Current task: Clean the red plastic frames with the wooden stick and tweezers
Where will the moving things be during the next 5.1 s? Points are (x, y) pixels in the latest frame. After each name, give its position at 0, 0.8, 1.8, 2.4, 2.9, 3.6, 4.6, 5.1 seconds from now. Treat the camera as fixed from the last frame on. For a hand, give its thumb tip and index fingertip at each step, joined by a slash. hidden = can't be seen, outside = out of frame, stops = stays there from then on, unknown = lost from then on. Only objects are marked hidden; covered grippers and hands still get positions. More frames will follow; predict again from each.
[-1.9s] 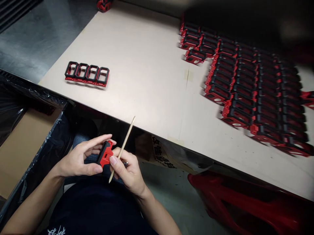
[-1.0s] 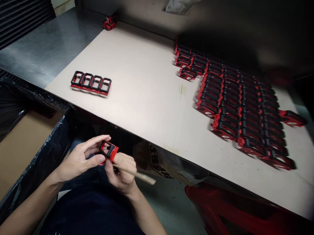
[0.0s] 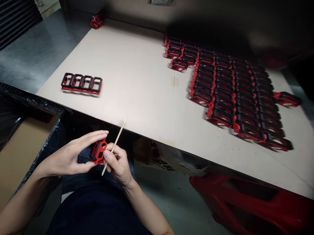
wooden stick: (114, 146) (124, 151) (140, 151) (137, 151) (145, 146) (114, 76) (125, 80) (156, 103)
metal tweezers: (117, 157) (126, 162) (142, 162) (139, 161) (149, 161) hidden hidden hidden
red and black plastic frame: (99, 151) (76, 110) (116, 90) (103, 90) (103, 90) (109, 92) (102, 87) (1, 162)
row of four red and black frames: (81, 84) (81, 84) (81, 84) (81, 84) (85, 86) (94, 85) (92, 76) (62, 132)
left hand: (93, 158)/(109, 134) (81, 116)/(85, 96) (121, 88)/(116, 85) (95, 75)/(83, 65) (89, 79)/(77, 73) (95, 77)/(85, 70) (101, 80)/(92, 57) (11, 149)/(68, 106)
right hand: (104, 150)/(102, 155) (116, 152)/(117, 166) (133, 153)/(127, 165) (128, 154)/(123, 165) (136, 149)/(134, 165) (110, 95)/(107, 92) (115, 96)/(114, 88) (140, 106)/(132, 112)

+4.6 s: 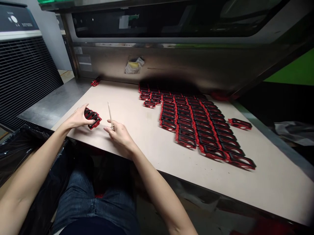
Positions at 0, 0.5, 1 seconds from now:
wooden stick: (111, 117) (125, 132) (125, 133)
red and black plastic frame: (97, 122) (32, 166) (37, 169)
row of four red and black frames: (90, 116) (65, 151) (68, 158)
left hand: (96, 118)/(91, 104) (41, 157)/(72, 135) (41, 165)/(75, 143)
right hand: (104, 128)/(105, 122) (115, 134)/(114, 139) (114, 135)/(116, 144)

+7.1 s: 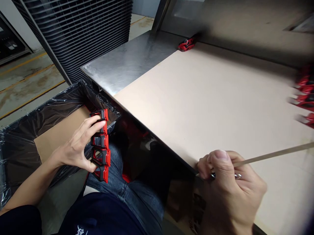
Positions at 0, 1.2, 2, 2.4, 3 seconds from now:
wooden stick: (260, 158) (258, 158) (277, 151) (277, 151) (128, 138)
metal tweezers: (226, 176) (224, 175) (224, 175) (224, 175) (141, 163)
red and black plastic frame: (101, 173) (104, 169) hidden hidden (88, 210)
row of four red and black frames: (101, 138) (102, 140) (117, 152) (118, 163) (115, 179)
left hand: (102, 164)/(105, 121) (102, 156)/(112, 130) (108, 166)/(123, 171) (113, 180)/(126, 181) (101, 194)/(127, 196)
right hand: (209, 147)/(210, 168) (208, 147)/(208, 166) (208, 147)/(208, 168) (209, 148)/(210, 168) (119, 159)/(132, 162)

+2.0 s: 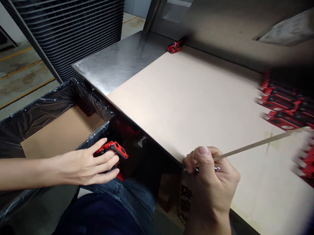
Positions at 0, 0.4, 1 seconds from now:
wooden stick: (250, 146) (250, 146) (122, 138)
metal tweezers: (208, 169) (208, 169) (135, 162)
row of four red and black frames: (111, 153) (113, 163) (110, 180)
left hand: (102, 168)/(117, 171) (108, 180)/(120, 180) (95, 196)/(122, 195)
right hand: (195, 144)/(195, 163) (196, 145)/(196, 163) (113, 159)/(126, 161)

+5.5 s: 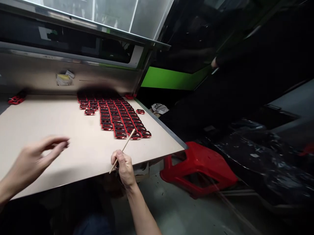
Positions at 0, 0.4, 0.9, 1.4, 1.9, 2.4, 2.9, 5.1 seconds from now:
wooden stick: (122, 151) (158, 145) (144, 120) (140, 121) (146, 120) (112, 121) (70, 121) (56, 112)
stack of red and black frames: (119, 131) (119, 131) (119, 131) (120, 130) (117, 128) (114, 125) (41, 139) (35, 135)
stack of red and black frames: (143, 130) (143, 130) (143, 131) (144, 132) (147, 130) (149, 124) (78, 131) hidden
stack of red and black frames: (132, 133) (132, 133) (132, 133) (132, 133) (132, 133) (132, 133) (132, 133) (63, 123)
left hand: (63, 145)/(67, 143) (118, 128)/(119, 123) (123, 128)/(124, 123) (123, 127)/(124, 121) unknown
right hand: (117, 149)/(111, 166) (151, 143)/(143, 155) (149, 133)/(138, 120) (144, 137)/(139, 127) (150, 134)/(142, 123) (152, 131)/(142, 118) (80, 138)/(76, 127) (67, 132)/(61, 120)

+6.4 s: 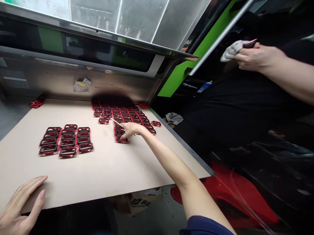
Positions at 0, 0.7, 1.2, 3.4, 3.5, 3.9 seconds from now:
wooden stick: (119, 125) (29, 113) (22, 132) (97, 130) (95, 130) (104, 120)
stack of red and black frames: (121, 134) (36, 130) (31, 144) (26, 144) stops
stack of red and black frames: (140, 128) (140, 128) (140, 128) (100, 138) (98, 137) (96, 138)
left hand: (42, 195)/(44, 181) (41, 188)/(47, 179) (36, 187)/(43, 179) (41, 190)/(48, 183) stops
right hand: (119, 137)/(120, 133) (39, 139)/(41, 128) (28, 148)/(36, 143) (99, 144)/(97, 134) (98, 144)/(96, 135) (98, 131)/(101, 130)

